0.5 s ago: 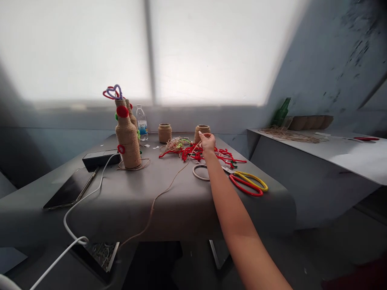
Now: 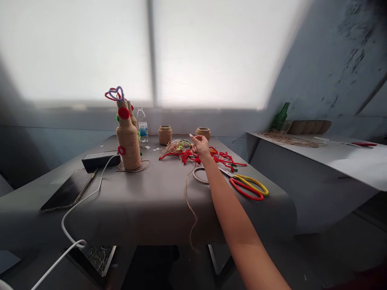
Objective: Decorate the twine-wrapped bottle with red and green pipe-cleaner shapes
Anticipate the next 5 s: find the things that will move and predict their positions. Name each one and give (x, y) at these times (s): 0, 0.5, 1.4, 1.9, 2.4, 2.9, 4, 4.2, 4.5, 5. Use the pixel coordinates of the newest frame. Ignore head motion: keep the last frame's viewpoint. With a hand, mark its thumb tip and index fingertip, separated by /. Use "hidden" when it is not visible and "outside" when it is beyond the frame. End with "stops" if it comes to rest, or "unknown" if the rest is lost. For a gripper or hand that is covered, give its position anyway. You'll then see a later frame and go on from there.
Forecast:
strand of jute twine: (187, 184) (185, 184) (162, 174) (158, 172) (164, 172) (194, 190) (171, 177) (172, 177) (173, 177) (170, 172)
right hand: (190, 133)/(196, 138) (183, 137)/(189, 140) (179, 144)/(177, 145) (185, 137)/(179, 145) (186, 136)/(180, 143) (195, 132)/(189, 135) (169, 155)/(173, 150) (170, 152)/(173, 153) (175, 144)/(178, 151) (193, 132)/(192, 144)

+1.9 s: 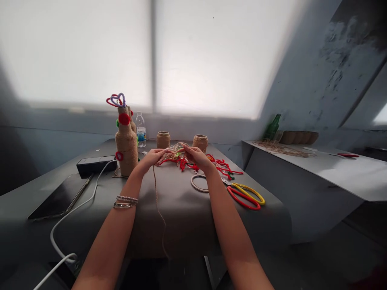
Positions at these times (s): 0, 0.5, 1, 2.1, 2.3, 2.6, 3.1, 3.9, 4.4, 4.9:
strand of jute twine: (155, 179) (161, 179) (191, 198) (168, 184) (169, 185) (170, 185) (168, 179) (171, 182) (172, 179) (167, 185)
left hand: (170, 149)/(173, 154) (171, 154)/(171, 158) (167, 161)/(167, 162) (170, 156)/(168, 159) (172, 156)/(169, 160) (173, 154)/(168, 160) (171, 152)/(166, 159) (176, 156)/(172, 162) (179, 167)/(171, 173) (177, 184)/(168, 188)
right hand: (184, 145)/(177, 152) (185, 144)/(179, 150) (193, 140)/(187, 142) (167, 161)/(171, 157) (168, 159)/(171, 160) (173, 151)/(176, 158) (191, 140)/(190, 152) (179, 143)/(180, 155) (211, 139)/(208, 148) (216, 144)/(213, 151)

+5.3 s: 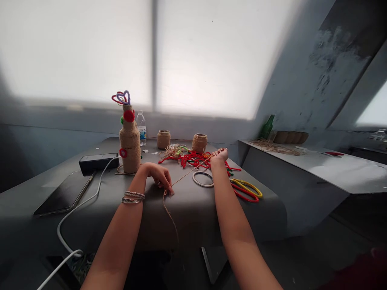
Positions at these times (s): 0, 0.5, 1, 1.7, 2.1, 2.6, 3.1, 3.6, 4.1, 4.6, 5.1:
strand of jute twine: (171, 186) (195, 193) (197, 194) (188, 189) (181, 188) (178, 187) stops
left hand: (172, 192)/(171, 194) (180, 167)/(179, 169) (174, 155)/(172, 154) (168, 147)/(165, 139) (180, 159)/(178, 161) (179, 158)/(177, 159) (180, 158)/(178, 160) (180, 158)/(177, 159) (179, 156)/(177, 157) stops
right hand: (224, 147)/(221, 151) (199, 138)/(200, 144) (197, 139)/(197, 145) (186, 141)/(187, 148) (174, 151)/(176, 157) (179, 144)/(180, 153) (176, 148)/(181, 158) (182, 142)/(181, 159) (177, 147)/(180, 154) (180, 144)/(185, 157) (176, 150)/(179, 155)

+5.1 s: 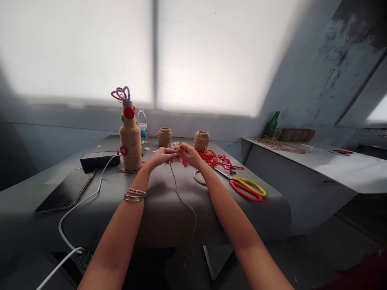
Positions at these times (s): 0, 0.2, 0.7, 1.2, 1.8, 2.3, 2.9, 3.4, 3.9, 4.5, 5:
strand of jute twine: (176, 185) (176, 186) (174, 186) (185, 185) stops
right hand: (178, 147)/(181, 153) (178, 146)/(184, 154) (177, 147)/(184, 158) (176, 149)/(184, 159) (176, 153)/(180, 158) (175, 150)/(183, 161) (176, 153)/(177, 156) (175, 151)/(179, 159) (175, 150)/(180, 159) (177, 150)/(176, 153) (176, 146)/(176, 149)

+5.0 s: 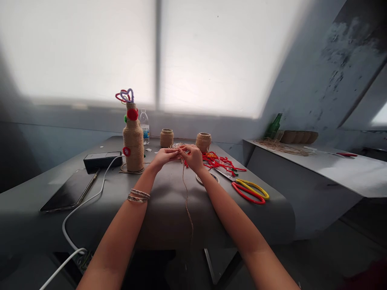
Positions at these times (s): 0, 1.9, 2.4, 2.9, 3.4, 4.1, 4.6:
strand of jute twine: (185, 186) (190, 184) stops
left hand: (182, 152)/(182, 152) (172, 141)/(172, 148) (179, 146)/(175, 151) (181, 146)/(177, 151) (179, 143)/(179, 149) (181, 144)/(176, 151) unknown

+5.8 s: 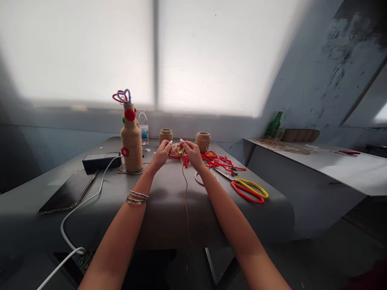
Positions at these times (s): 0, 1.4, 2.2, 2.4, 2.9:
left hand: (172, 142)/(170, 146) (175, 145)/(172, 150) (177, 149)/(173, 153) (176, 147)/(172, 152) (174, 148)/(172, 152)
right hand: (181, 140)/(179, 148) (187, 143)/(188, 151) (189, 148)/(187, 151) (203, 141)/(199, 147) (196, 145)/(196, 149)

